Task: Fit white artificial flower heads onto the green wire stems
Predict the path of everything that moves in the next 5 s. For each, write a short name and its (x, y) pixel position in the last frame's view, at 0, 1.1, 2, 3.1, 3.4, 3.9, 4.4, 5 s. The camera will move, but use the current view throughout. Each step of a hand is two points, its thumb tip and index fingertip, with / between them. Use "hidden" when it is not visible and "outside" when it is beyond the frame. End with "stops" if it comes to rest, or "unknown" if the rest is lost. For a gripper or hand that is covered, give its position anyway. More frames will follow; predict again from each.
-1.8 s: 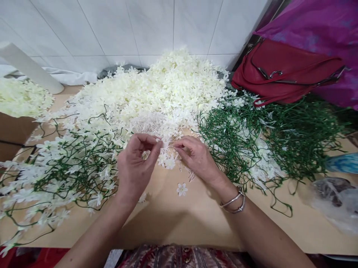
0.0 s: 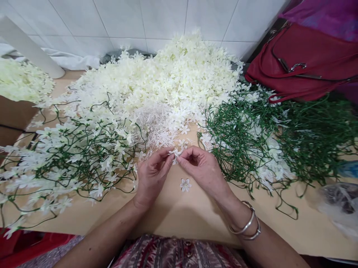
white flower head: (175, 153) (179, 155) (216, 137) (216, 132) (215, 134) (204, 143) (195, 158) (194, 157)
white flower head: (186, 185) (186, 185) (186, 185) (186, 185) (186, 185) (186, 185) (185, 176) (185, 167)
green wire stem: hidden hidden hidden hidden (209, 165) (202, 184) (204, 188) (204, 188)
left hand: (172, 157)/(172, 151) (174, 161)/(173, 155) (174, 164)/(183, 159) (197, 120)/(195, 121) (171, 132)/(174, 135) (181, 196)/(184, 203) (185, 185)/(192, 179) (183, 170)/(185, 165)
right hand: (178, 157)/(182, 162) (182, 154)/(181, 156) (217, 138)/(217, 138) (223, 132)/(220, 133) (219, 134)/(219, 135) (208, 144)/(208, 146) (202, 158)/(197, 161) (200, 158)/(195, 158)

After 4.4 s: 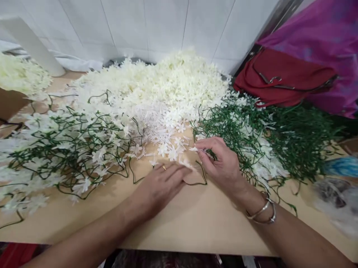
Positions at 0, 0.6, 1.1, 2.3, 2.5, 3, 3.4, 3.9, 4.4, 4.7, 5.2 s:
white flower head: (194, 149) (192, 150) (191, 151) (195, 148) (194, 148) (189, 155) (190, 153) (196, 147) (192, 162) (190, 162) (187, 167)
white flower head: (183, 174) (183, 163) hidden (191, 167) (191, 167) (191, 167) (191, 167) (191, 167) (191, 167) hidden hidden
green wire stem: hidden hidden hidden hidden hidden hidden (195, 129) (178, 129) (164, 186) (165, 185) (166, 195)
left hand: (183, 181)/(190, 174) (181, 165)/(182, 160) (179, 160)/(180, 162) (166, 142)/(169, 138) (170, 135)/(172, 130) (186, 124)/(188, 118) (201, 106)/(200, 107) (183, 102)/(186, 98) (183, 160)/(183, 158) (183, 162)/(184, 161) (183, 164)/(183, 170)
right hand: (200, 150)/(195, 151) (198, 150)/(193, 151) (197, 151)/(192, 151) (199, 147)/(197, 147) (199, 147)/(196, 148) (196, 152)/(192, 156) (197, 151)/(192, 155) (202, 146)/(198, 147) (192, 157)/(191, 157) (189, 158)/(189, 160) (186, 163)/(188, 164)

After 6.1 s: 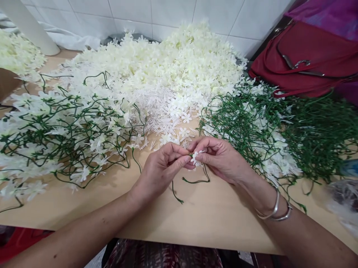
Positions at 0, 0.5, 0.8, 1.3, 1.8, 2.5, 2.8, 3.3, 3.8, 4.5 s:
white flower head: (195, 158) (196, 160) (196, 162) (193, 165) (195, 158) (194, 161) (196, 159) (191, 167) stops
white flower head: (198, 161) (198, 161) (198, 161) (198, 161) (198, 161) (198, 161) (198, 161) (198, 161) (198, 161) (192, 145)
green wire stem: (173, 186) (171, 188) (171, 190) (169, 190) (171, 189) (174, 186) (172, 168) stops
thin white stamen: hidden hidden hidden hidden hidden hidden hidden (200, 123) (203, 138) (196, 144)
left hand: (193, 157)/(188, 156) (191, 157)/(190, 161) (191, 160)/(191, 171) (189, 161)/(189, 172) (188, 156)/(191, 169) (188, 159)/(189, 170) (187, 158)/(187, 167) (183, 153)/(183, 155) (191, 162)/(193, 165) (189, 147)/(191, 149)
right hand: (195, 156)/(198, 156) (195, 156)/(195, 156) (194, 161)/(196, 159) (192, 163)/(195, 162) (192, 156)/(193, 155) (192, 156)/(194, 160) (198, 141)/(193, 140) (206, 135)/(196, 128) (205, 138)/(202, 138) (195, 149)/(196, 149)

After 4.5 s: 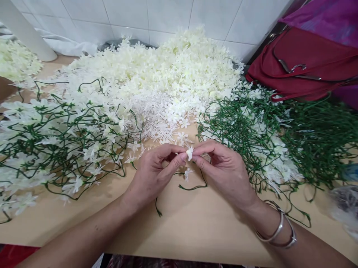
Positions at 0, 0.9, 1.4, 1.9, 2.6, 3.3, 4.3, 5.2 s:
white flower head: (187, 173) (187, 173) (187, 173) (191, 167) hidden hidden hidden hidden
white flower head: (190, 153) (191, 161) (205, 144) (204, 144) (188, 168) (183, 173) (181, 169) (185, 171)
green wire stem: (173, 174) (173, 174) (173, 174) (171, 169) (181, 167) (181, 170) (179, 155) (178, 153)
thin white stamen: (194, 151) (195, 159) (212, 143) (211, 143) hidden hidden hidden hidden
left hand: (186, 155)/(189, 157) (188, 161)/(187, 160) (180, 178)/(184, 176) (170, 196)/(169, 204) (178, 168)/(178, 167) (178, 170)/(178, 172) (176, 169)/(176, 173) (177, 170)/(179, 174)
right hand: (193, 157)/(193, 157) (190, 159)/(189, 158) (206, 142)/(209, 145) (205, 144)/(207, 144) (188, 164)/(188, 167) (185, 170)/(184, 173) (179, 168)/(183, 169) (179, 171)/(185, 172)

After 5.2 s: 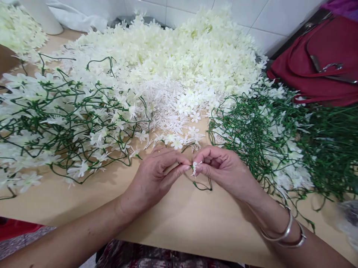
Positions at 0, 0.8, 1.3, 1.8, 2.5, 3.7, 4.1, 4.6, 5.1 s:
white flower head: hidden (177, 144) (177, 144) (177, 144) (177, 145) (200, 147) (197, 150) (202, 150) (202, 152)
thin white stamen: hidden (188, 157) (188, 157) (188, 157) (192, 155) (218, 152) (212, 152) (214, 156) hidden
right hand: (192, 167)/(196, 168) (199, 155)/(197, 155) (196, 160)/(194, 161) (192, 162)/(184, 154) (198, 155)/(195, 159) (220, 156)/(223, 158) (214, 156)/(217, 157) (213, 158)/(215, 160) (209, 155)/(208, 159)

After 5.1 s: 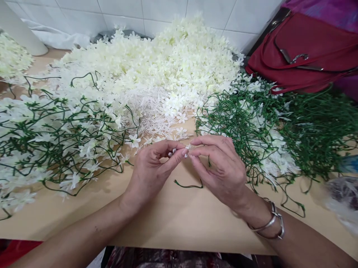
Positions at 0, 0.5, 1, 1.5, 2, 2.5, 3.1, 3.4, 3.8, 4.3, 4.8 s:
white flower head: (187, 150) (190, 145) (189, 147) (188, 147) (190, 150) (199, 144) (199, 142) (197, 148) (190, 157) (188, 156) (191, 152)
green wire stem: (196, 186) (196, 186) (196, 186) (196, 186) (196, 186) (196, 186) (200, 194) (200, 184) (201, 184) (194, 167) (180, 165)
left hand: (184, 150)/(184, 153) (185, 149)/(185, 146) (188, 150)/(183, 151) (186, 150)/(185, 150) (186, 155)/(188, 156) (187, 165)/(186, 162) (188, 180)/(184, 181) (184, 173)/(179, 170) (183, 167)/(180, 168) (179, 158)/(179, 159) (183, 158)/(182, 143)
right hand: (192, 153)/(191, 157) (196, 149)/(195, 151) (196, 151)/(194, 155) (193, 151)/(192, 154) (192, 154)/(194, 158) (203, 146)/(214, 151) (200, 139)/(199, 140) (196, 144)/(196, 146) (190, 155)/(189, 157) (189, 155)/(188, 155) (191, 150)/(191, 149)

